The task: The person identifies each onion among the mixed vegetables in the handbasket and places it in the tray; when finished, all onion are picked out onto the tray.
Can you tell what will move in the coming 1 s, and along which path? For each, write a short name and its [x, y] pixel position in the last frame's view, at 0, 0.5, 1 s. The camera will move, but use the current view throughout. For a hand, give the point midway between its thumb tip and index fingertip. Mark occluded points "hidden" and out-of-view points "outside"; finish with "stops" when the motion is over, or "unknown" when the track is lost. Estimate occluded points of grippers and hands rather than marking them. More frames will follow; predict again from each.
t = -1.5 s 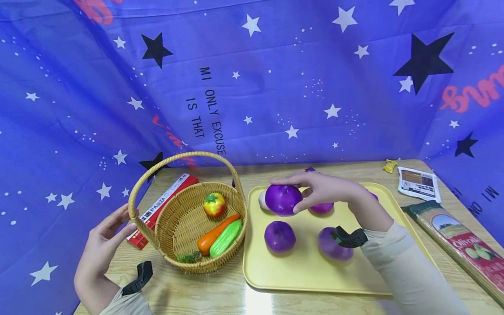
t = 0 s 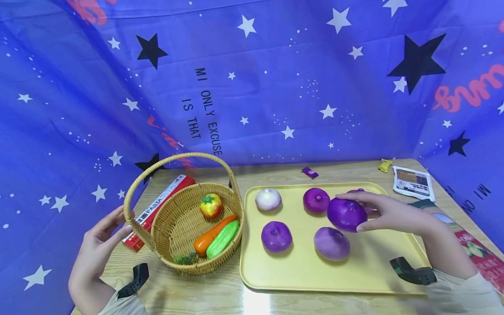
dark purple onion: [346, 214] [371, 226] hidden
right hand: [352, 210] [376, 220] unknown

